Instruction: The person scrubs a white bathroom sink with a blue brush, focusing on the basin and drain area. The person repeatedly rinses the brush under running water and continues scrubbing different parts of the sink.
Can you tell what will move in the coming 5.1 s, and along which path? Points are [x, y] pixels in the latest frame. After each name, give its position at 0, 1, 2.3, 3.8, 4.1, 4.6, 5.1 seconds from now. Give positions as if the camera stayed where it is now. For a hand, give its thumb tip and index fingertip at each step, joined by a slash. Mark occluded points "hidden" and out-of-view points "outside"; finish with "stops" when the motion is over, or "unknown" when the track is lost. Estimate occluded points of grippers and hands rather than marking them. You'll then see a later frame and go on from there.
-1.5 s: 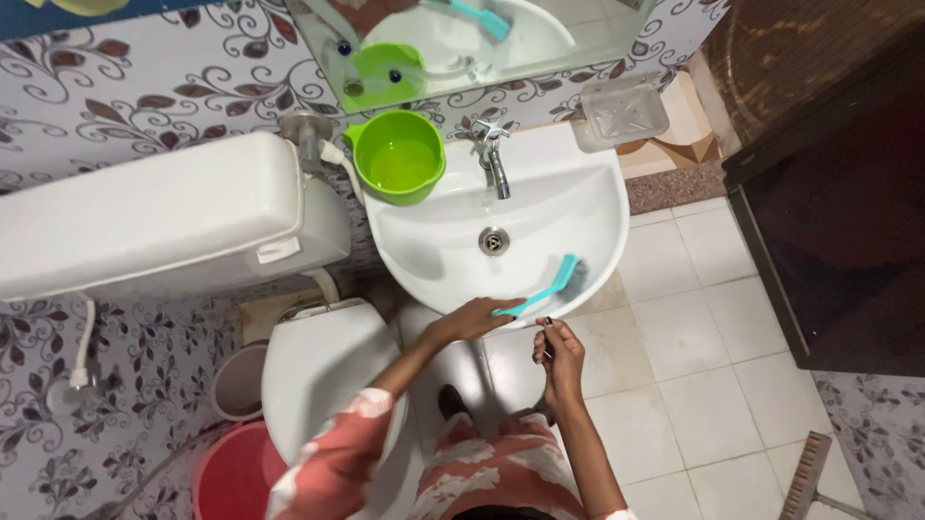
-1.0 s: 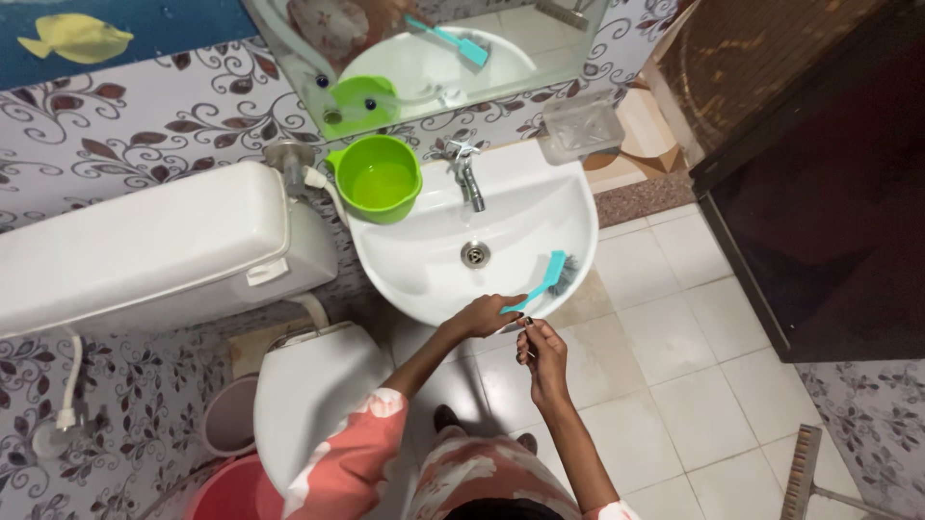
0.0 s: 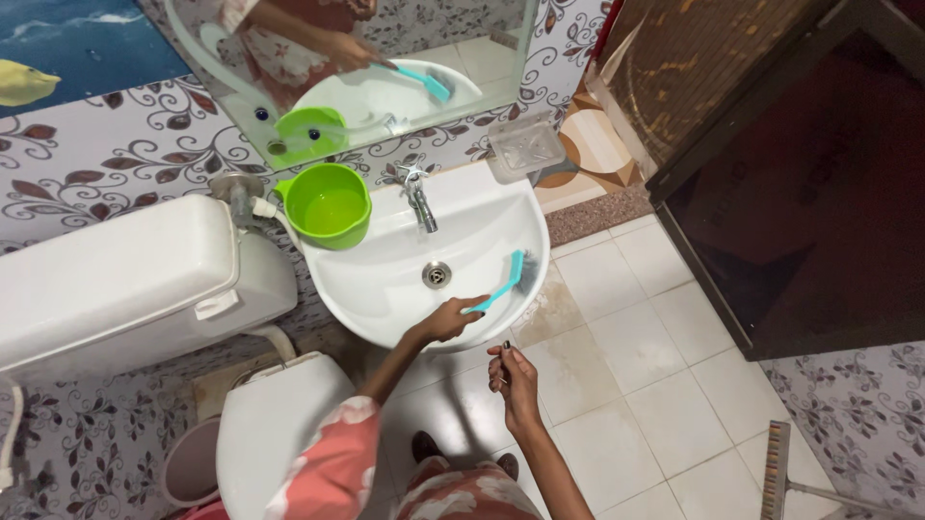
turquoise scrub brush: [506, 287] [509, 289] [516, 275] [517, 259] [510, 230] [515, 219] [513, 216]
left hand: [480, 318]/[490, 300] [488, 318]/[494, 299] [499, 305]/[504, 290] [492, 298]/[501, 276] [494, 273]/[501, 247] [517, 262]/[514, 238] [519, 258]/[514, 239]
right hand: [506, 348]/[491, 356] [507, 335]/[493, 339] [507, 351]/[493, 355] [499, 298]/[488, 299] [501, 271]/[492, 276] [515, 263]/[503, 267] [513, 252]/[502, 256]

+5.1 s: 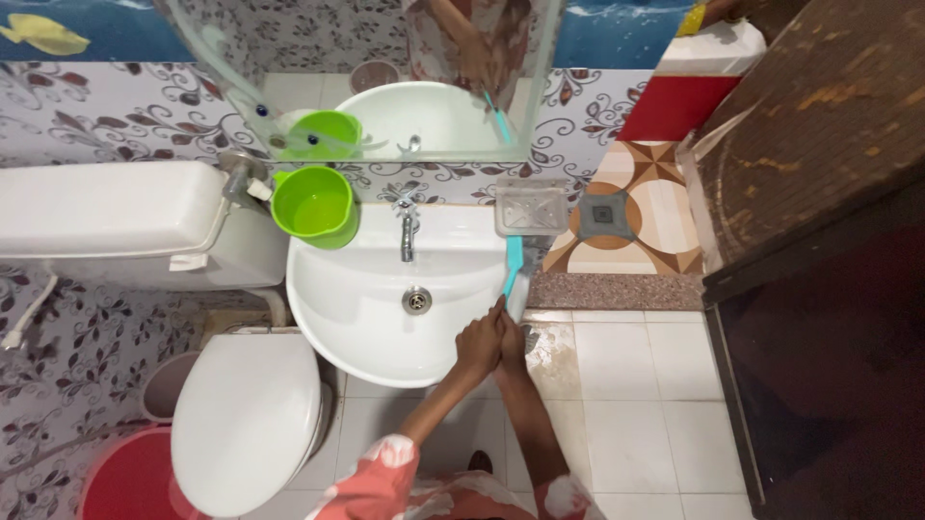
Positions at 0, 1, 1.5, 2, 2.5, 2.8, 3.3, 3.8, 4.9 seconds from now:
turquoise scrub brush: [513, 272] [503, 262] [460, 247] [434, 250] [437, 261] [436, 280] [379, 329] [310, 293] [336, 332]
left hand: [500, 318]/[503, 296] [499, 303]/[498, 279] [469, 298]/[466, 284] [442, 298]/[438, 278] [442, 317]/[418, 277] [428, 352]/[406, 305] [369, 369]/[363, 345] [319, 387]/[324, 369] [351, 391]/[364, 376]
right hand: [504, 307]/[492, 307] [505, 292]/[490, 289] [473, 282]/[460, 274] [449, 285]/[438, 273] [440, 291]/[429, 294] [427, 313]/[426, 308] [383, 364]/[386, 345] [336, 328]/[332, 299] [373, 354]/[362, 335]

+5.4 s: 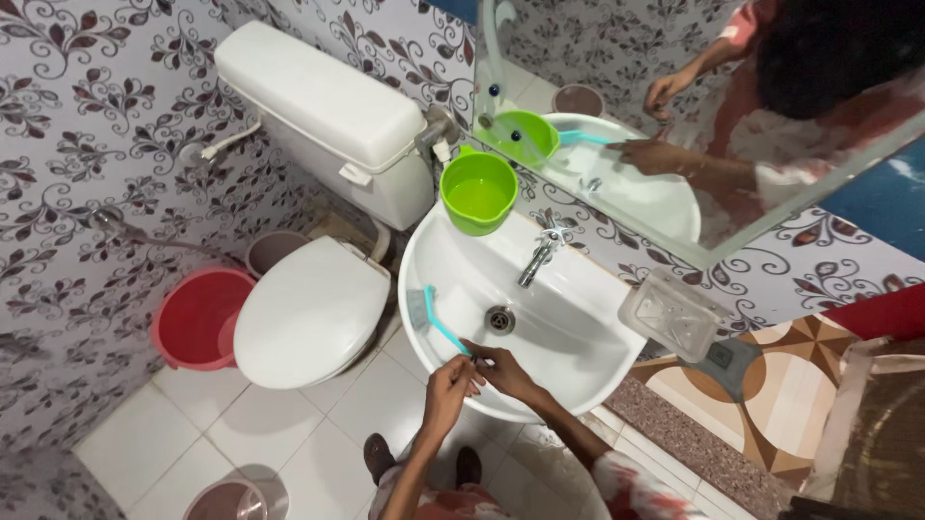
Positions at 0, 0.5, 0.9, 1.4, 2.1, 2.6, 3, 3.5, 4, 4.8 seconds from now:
turquoise scrub brush: [439, 326] [440, 310] [442, 300] [439, 310] [439, 303] [428, 309] [444, 329] [447, 351] [448, 347] [440, 313]
left hand: [469, 364]/[480, 371] [451, 379]/[463, 381] [454, 390]/[466, 391] [464, 391]/[475, 390] [453, 392]/[470, 398] [457, 377]/[464, 382] [451, 386]/[459, 395] [440, 400]/[451, 410] [438, 394]/[450, 406] [480, 381]/[497, 391]
right hand: [475, 363]/[465, 336] [476, 351]/[469, 325] [469, 343]/[465, 317] [464, 347]/[460, 319] [461, 351]/[461, 314] [447, 355]/[448, 318] [460, 377]/[464, 337] [477, 406]/[470, 365] [485, 395]/[473, 356] [456, 351]/[453, 320]

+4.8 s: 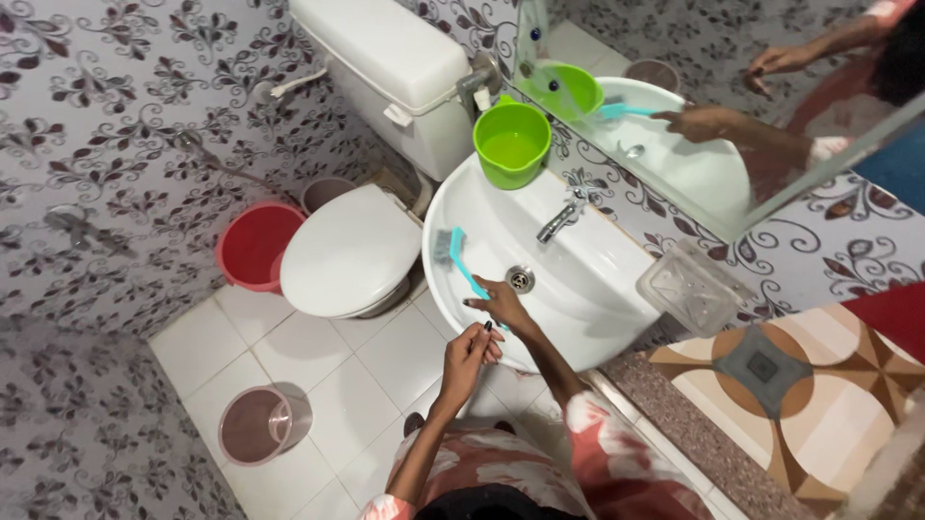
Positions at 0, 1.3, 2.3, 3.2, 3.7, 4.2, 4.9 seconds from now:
turquoise scrub brush: [461, 266] [487, 247] [497, 305] [491, 288] [494, 296] [493, 306] [503, 307]
left hand: [483, 329]/[498, 342] [480, 340]/[491, 347] [463, 349]/[475, 355] [469, 358]/[479, 369] [470, 361]/[477, 371] [473, 358]/[482, 367] [501, 359]/[510, 365]
right hand: [469, 304]/[472, 276] [484, 285]/[496, 260] [503, 334]/[504, 309] [490, 317]/[497, 316] [504, 317]/[502, 320] [510, 324]/[505, 322] [516, 326]/[514, 326]

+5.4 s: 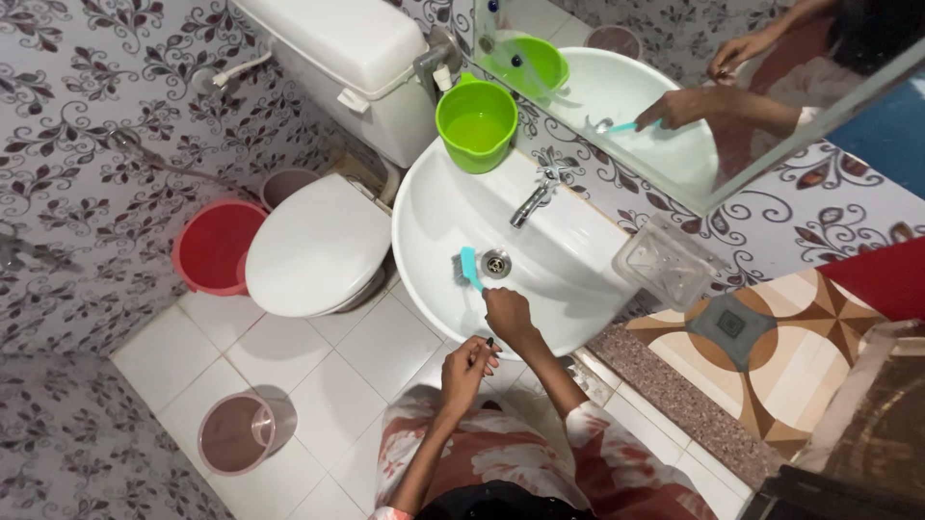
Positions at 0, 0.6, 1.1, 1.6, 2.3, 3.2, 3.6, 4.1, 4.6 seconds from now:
turquoise scrub brush: [476, 280] [461, 289] [468, 280] [493, 294] [505, 322] [441, 288] [476, 292] [525, 307] [494, 285]
left hand: [486, 345]/[496, 351] [463, 306]/[471, 311] [427, 300]/[438, 287] [429, 314]/[441, 305] [441, 316]/[448, 313] [429, 316]/[438, 312] [433, 305]/[460, 286] [463, 302]/[474, 300] [482, 299]/[482, 307]
right hand: [492, 309]/[491, 304] [479, 310]/[480, 298] [465, 310]/[464, 307] [474, 318]/[471, 320] [467, 341]/[467, 341] [408, 272]/[411, 260] [435, 295]/[441, 278] [459, 304]/[463, 300] [462, 312]/[468, 297]

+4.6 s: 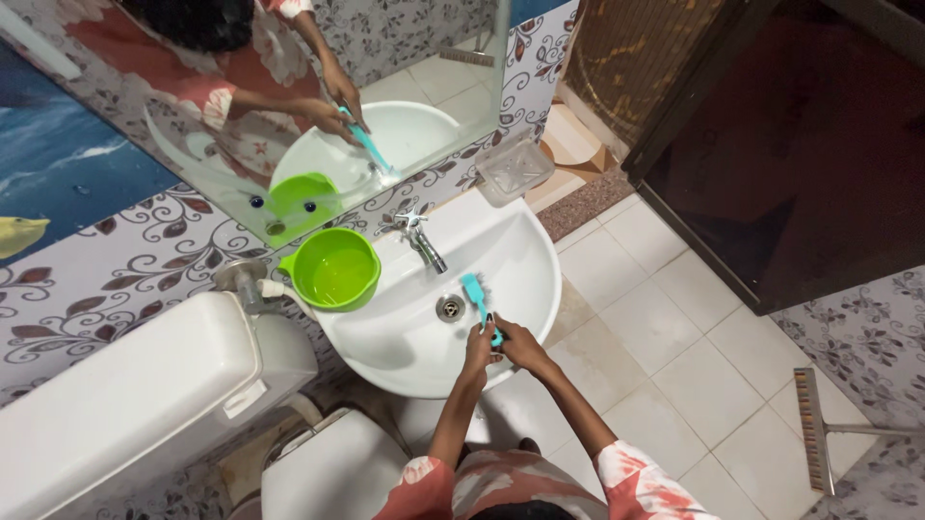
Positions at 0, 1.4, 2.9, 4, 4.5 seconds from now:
turquoise scrub brush: [481, 305] [464, 233] [474, 226] [471, 227] [492, 217]
left hand: [490, 321]/[493, 325] [467, 284]/[460, 269] [471, 342]/[475, 330] [494, 346]/[499, 336] [486, 348]/[492, 337]
right hand: [500, 342]/[485, 332] [460, 268]/[458, 258] [492, 252]/[487, 239] [497, 249]/[493, 240] [510, 231]/[507, 227]

